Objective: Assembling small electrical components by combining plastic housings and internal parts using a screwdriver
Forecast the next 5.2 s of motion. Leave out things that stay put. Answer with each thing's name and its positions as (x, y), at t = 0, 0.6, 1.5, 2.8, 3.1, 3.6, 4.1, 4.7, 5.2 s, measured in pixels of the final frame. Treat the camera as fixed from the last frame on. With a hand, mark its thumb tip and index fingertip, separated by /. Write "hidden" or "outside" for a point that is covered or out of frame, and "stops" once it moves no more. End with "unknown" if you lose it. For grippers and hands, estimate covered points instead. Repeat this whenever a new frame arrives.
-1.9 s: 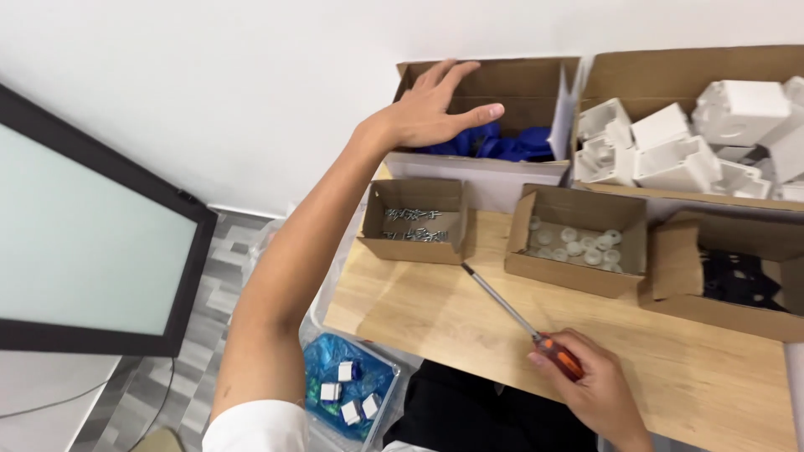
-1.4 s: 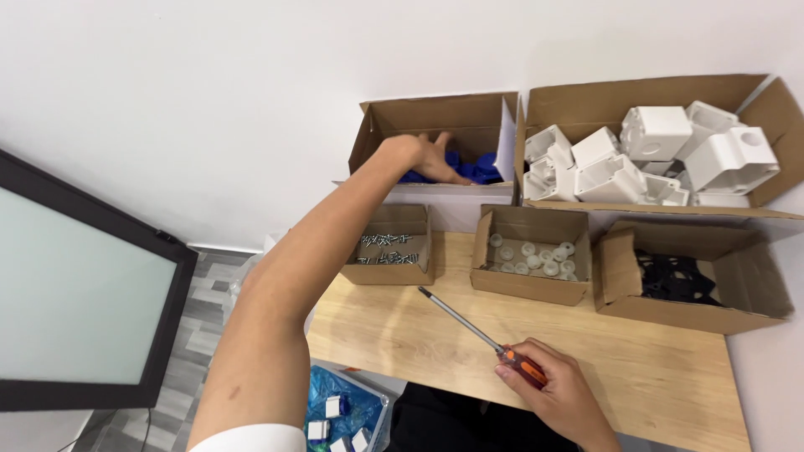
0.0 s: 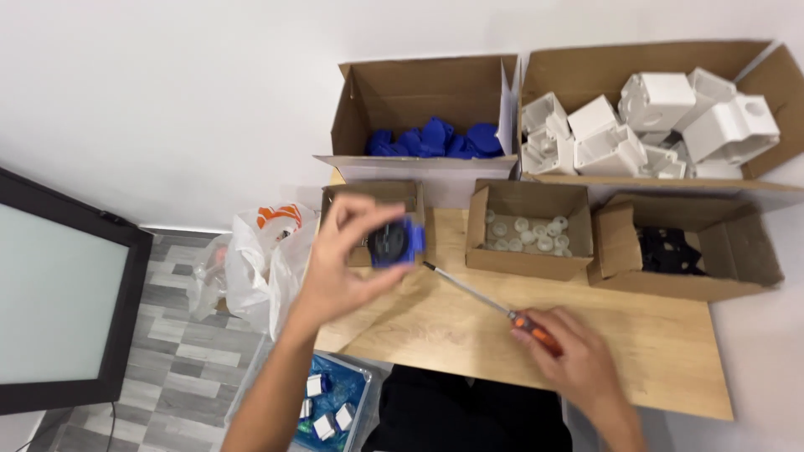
orange-handled screwdriver: (499, 309) (513, 301) (524, 295) stops
blue socket cover with black core: (396, 242) (458, 328) (478, 335) (478, 332) (477, 326) (484, 319) (485, 313) stops
black rubber gasket: hidden hidden hidden (688, 227) (661, 256) (537, 312) (493, 304) (483, 307) (484, 308)
left hand: (413, 267)/(401, 208) (472, 345)/(468, 311) (491, 359)/(487, 323) (491, 354)/(489, 319) (491, 352)/(487, 308) (491, 337)/(483, 299) (483, 332)/(484, 313) (485, 332)/(482, 310) (487, 338)/(475, 296)
right hand: (517, 335)/(522, 316) (533, 324)/(534, 298) (647, 230)/(648, 222) (712, 223)/(710, 220) (701, 264)/(710, 262) (554, 321)/(558, 316) (504, 324)/(501, 320) (493, 325)/(488, 323) (490, 326)/(485, 324)

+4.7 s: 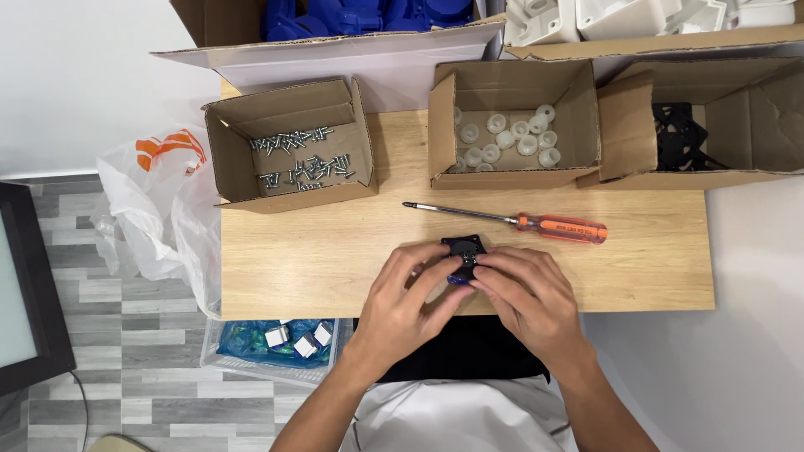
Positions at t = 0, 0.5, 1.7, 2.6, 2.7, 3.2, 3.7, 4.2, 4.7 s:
left hand: (469, 283)/(463, 259) (470, 286)/(451, 240) (442, 278)/(455, 281) (456, 287)/(442, 254) (456, 288)/(441, 252) (443, 286)/(447, 281) (444, 285)/(441, 277) (457, 296)/(444, 278) (457, 285)/(452, 242)
right hand: (478, 274)/(472, 272) (474, 275)/(468, 274) (477, 274)/(472, 286) (475, 290)/(465, 293) (486, 285)/(472, 287) (480, 274)/(477, 270) (484, 274)/(479, 272) (475, 284)/(485, 274) (483, 255)/(473, 240)

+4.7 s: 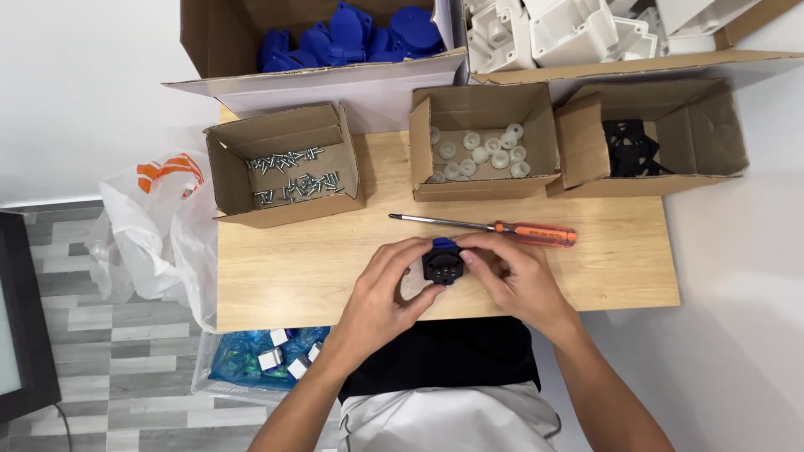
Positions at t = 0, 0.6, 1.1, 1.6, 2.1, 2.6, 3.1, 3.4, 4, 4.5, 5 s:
blue socket cover with black core: (442, 261) (448, 276) (434, 298) (395, 278) (379, 274) (379, 266) (370, 268) (367, 269) (450, 334) (487, 317) (449, 281)
black rubber gasket: (442, 261) (448, 276) (434, 296) (395, 277) (379, 271) (380, 264) (368, 267) (367, 268) hidden hidden hidden
white plastic housing: (703, 15) (703, 15) (703, 15) (703, 15) outside outside (448, 285) (440, 285) (424, 278) stops
left hand: (440, 284)/(433, 244) (441, 298)/(443, 258) (420, 298)/(423, 289) (419, 298)/(411, 247) (400, 289)/(387, 241) (377, 284)/(380, 227) (384, 295)/(359, 229) (386, 301)/(346, 228) (454, 350)/(449, 309) (433, 332)/(427, 262) (444, 302)/(427, 247)
right hand: (464, 257)/(453, 242) (462, 276)/(463, 262) (447, 298)/(446, 287) (604, 86)/(603, 71) (663, 12)/outside (690, 3)/outside (442, 308)/(452, 255) (430, 303)/(429, 258) (458, 355)/(447, 294) (486, 350)/(493, 285) (446, 310)/(456, 267)

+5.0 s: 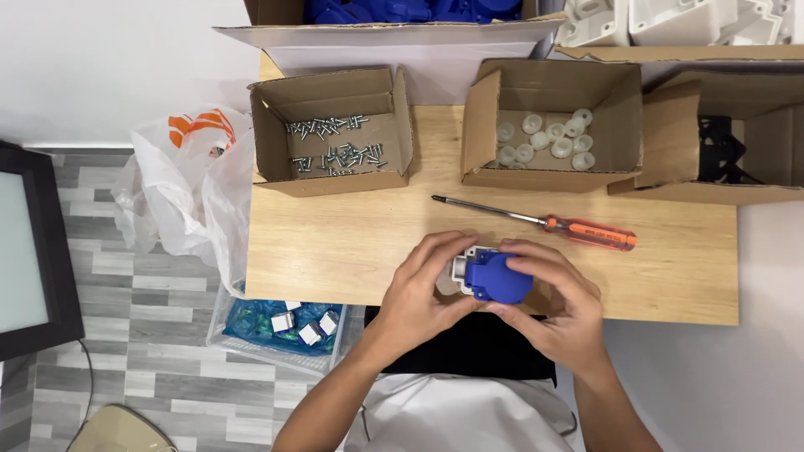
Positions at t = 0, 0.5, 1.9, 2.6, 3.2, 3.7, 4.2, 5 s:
blue socket cover with black core: (499, 277) (485, 273) (415, 240) (433, 257) (458, 255) (447, 254) (447, 254) (440, 282)
white plastic housing: (472, 274) (469, 274) (416, 255) (429, 272) (457, 260) (456, 256) (455, 256) (455, 271)
white threaded plastic cap: hidden hidden hidden (565, 119) (528, 260) (503, 254) (489, 255) (484, 281)
left hand: (488, 298)/(477, 238) (487, 297)/(476, 238) (439, 259)/(414, 223) (440, 292)/(448, 251) (470, 282)/(465, 239) (463, 281)/(449, 236) (462, 281)/(448, 237) (453, 306)/(442, 271)
right hand: (492, 308)/(508, 263) (473, 295)/(490, 265) (539, 134)/(526, 116) (563, 133)/(545, 110) (516, 272)/(532, 261) (500, 267)/(503, 248) (491, 265)/(487, 255) (481, 290)/(487, 280)

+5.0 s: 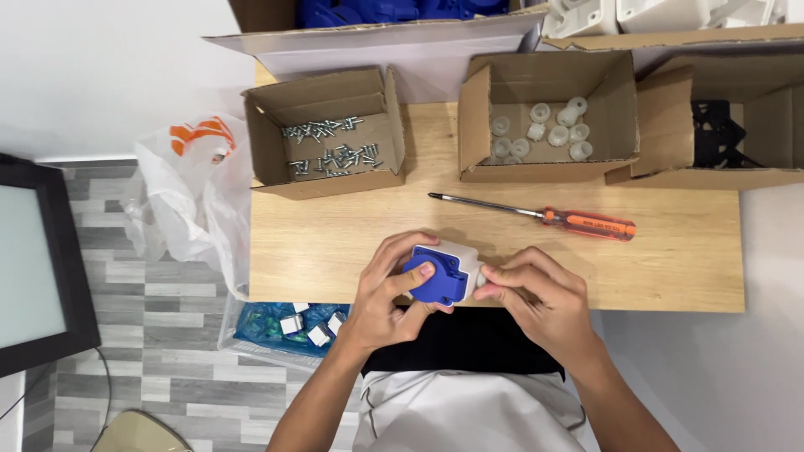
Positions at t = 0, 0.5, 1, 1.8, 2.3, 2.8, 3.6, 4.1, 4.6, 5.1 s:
orange-handled screwdriver: (535, 215) (535, 215) (535, 215) (538, 222) (528, 193) (518, 162) (520, 129) (590, 201) (576, 231) (562, 247)
blue socket cover with black core: (436, 277) (453, 301) (453, 300) (424, 268) (433, 259) (425, 250) stops
white plastic housing: (450, 266) (460, 276) (456, 279) (417, 262) (421, 253) (415, 246) (415, 247) (423, 251) stops
white threaded plastic cap: (481, 275) (496, 285) (489, 288) hidden hidden hidden hidden hidden hidden hidden
small metal screw: hidden hidden hidden hidden hidden hidden (378, 130) (419, 201) (393, 230) (389, 228)
left hand: (450, 301)/(436, 267) (461, 308)/(452, 298) (459, 317)/(452, 292) (422, 284)/(410, 259) (420, 273)/(414, 246) (422, 269)/(406, 236) (422, 278)/(410, 241) (356, 233)/(346, 193) (389, 231)/(394, 219) (384, 227)/(380, 220)
right hand: (479, 284)/(483, 274) (508, 296)/(516, 293) (499, 289)/(501, 300) (569, 251)/(587, 209) unknown

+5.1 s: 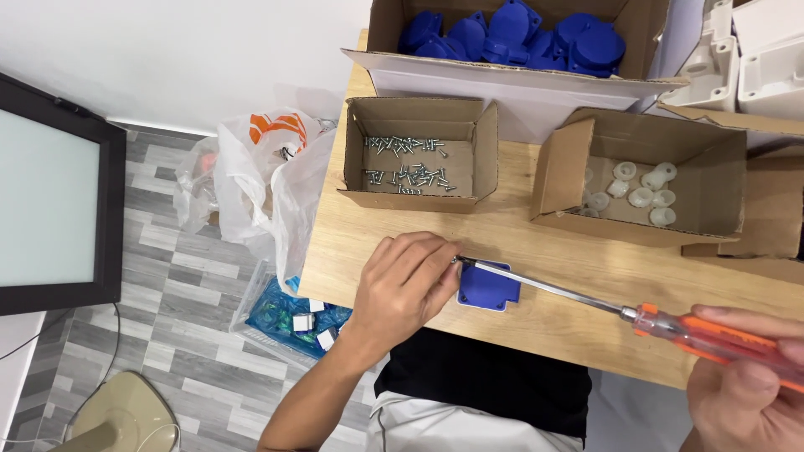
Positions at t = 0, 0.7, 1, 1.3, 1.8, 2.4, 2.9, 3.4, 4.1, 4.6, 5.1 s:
orange-handled screwdriver: (626, 313) (593, 338) (593, 329) (622, 354) (720, 358) (654, 281) (648, 263) (639, 252) (645, 256) (640, 260) (634, 262)
blue socket cover with black core: (487, 286) (487, 286) (487, 286) (487, 286) (505, 263) (523, 245) stops
white plastic housing: (482, 286) (482, 286) (482, 286) (482, 286) (501, 272) (519, 252) stops
small metal screw: (455, 259) hidden hidden hidden (551, 309) (561, 260) (573, 258) hidden hidden hidden hidden
left hand: (457, 258)/(455, 251) (451, 255)/(460, 242) (450, 256)/(459, 241) (471, 281)/(477, 257) (517, 297)/(522, 246) (538, 272)/(545, 225) stops
right hand: (765, 348)/(737, 340) (679, 417)/(679, 364) (667, 401)/(708, 387) (717, 417)/(719, 373) outside/(779, 346) (744, 310)/(690, 244) (632, 285)/(731, 255) (684, 268)/(708, 209) (707, 285)/(711, 201) (639, 306)/(686, 201) (660, 282)/(664, 255)

